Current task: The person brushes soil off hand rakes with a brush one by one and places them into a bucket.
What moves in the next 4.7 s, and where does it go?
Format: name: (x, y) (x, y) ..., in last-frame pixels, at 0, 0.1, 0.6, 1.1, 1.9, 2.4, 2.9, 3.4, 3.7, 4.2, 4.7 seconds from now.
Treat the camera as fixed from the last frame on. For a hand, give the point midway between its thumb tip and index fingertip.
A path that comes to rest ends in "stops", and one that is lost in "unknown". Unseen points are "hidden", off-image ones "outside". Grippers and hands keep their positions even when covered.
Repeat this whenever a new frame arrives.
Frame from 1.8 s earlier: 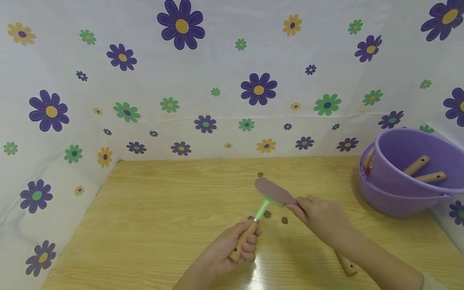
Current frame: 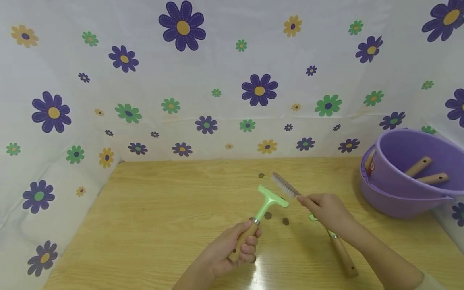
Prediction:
mauve scrubbing brush: (294, 191) (295, 189) (286, 196) (275, 210) (277, 210) (286, 201) (287, 198) (288, 203) (292, 207) (294, 190) (285, 198)
right hand: (287, 199) (288, 198) (286, 207) (278, 218) (280, 217) (287, 211) (285, 207) (286, 212) (286, 211) (288, 198) (285, 210)

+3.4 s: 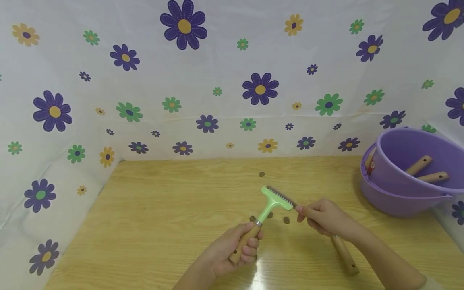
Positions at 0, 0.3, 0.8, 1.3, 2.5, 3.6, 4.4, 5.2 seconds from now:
mauve scrubbing brush: (289, 201) (293, 206) (295, 189) (287, 197) (276, 212) (289, 200) (293, 199) (301, 209)
right hand: (287, 211) (287, 210) (289, 197) (286, 208) (279, 221) (287, 207) (291, 208) (296, 216)

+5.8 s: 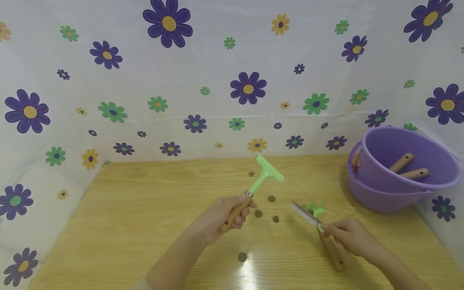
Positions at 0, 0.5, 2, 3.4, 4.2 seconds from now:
mauve scrubbing brush: (313, 219) (337, 233) (372, 245) (376, 222) (373, 222)
green hand rake with wooden handle: (249, 194) (274, 185) (401, 166) stops
green hand rake with wooden handle: (323, 233) (323, 233) (323, 233) (337, 227) hidden
left hand: (243, 199) (265, 189) (354, 164) (318, 238) unknown
right hand: (309, 225) (333, 238) (366, 248) (366, 225) (361, 226)

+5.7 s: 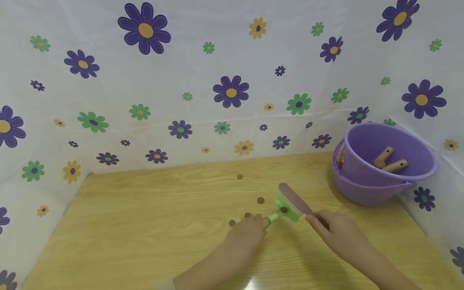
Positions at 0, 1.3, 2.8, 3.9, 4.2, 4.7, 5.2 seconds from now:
mauve scrubbing brush: (301, 205) (276, 212) (282, 208) (258, 217) (261, 213) (264, 208) (265, 209)
green hand rake with wooden handle: (268, 222) (253, 219) (234, 219) (241, 217) stops
left hand: (255, 226) (240, 223) (220, 222) (229, 221) stops
right hand: (296, 216) (276, 221) (285, 217) (257, 227) (260, 225) (265, 215) (266, 213)

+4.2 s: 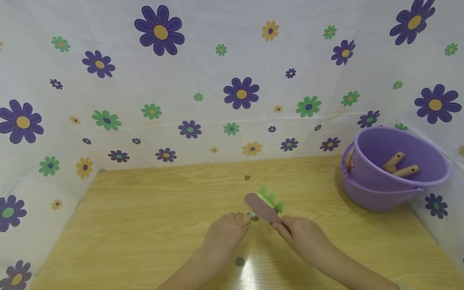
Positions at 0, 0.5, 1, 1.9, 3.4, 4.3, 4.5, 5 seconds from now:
mauve scrubbing brush: (269, 214) (272, 209) (274, 210) (294, 196) (273, 212) stops
right hand: (268, 226) (273, 216) (274, 214) (293, 204) (270, 226) (276, 217) (276, 214) (277, 213)

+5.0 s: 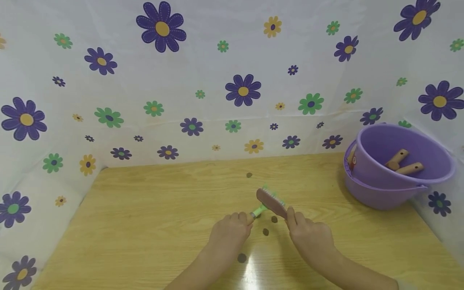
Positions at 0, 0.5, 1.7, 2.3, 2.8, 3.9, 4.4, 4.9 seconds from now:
mauve scrubbing brush: (278, 208) (283, 201) (270, 212) (278, 204) (278, 204) (293, 182) (271, 193) (263, 208)
green hand rake with wooden handle: (252, 216) (252, 218) (251, 215) (256, 214) (255, 213) (256, 225) (247, 215) (248, 218)
left hand: (237, 221) (236, 222) (238, 220) (241, 219) (240, 217) (247, 228) (237, 216) (238, 218)
right hand: (278, 210) (283, 206) (269, 223) (278, 210) (280, 208) (292, 193) (275, 201) (267, 211)

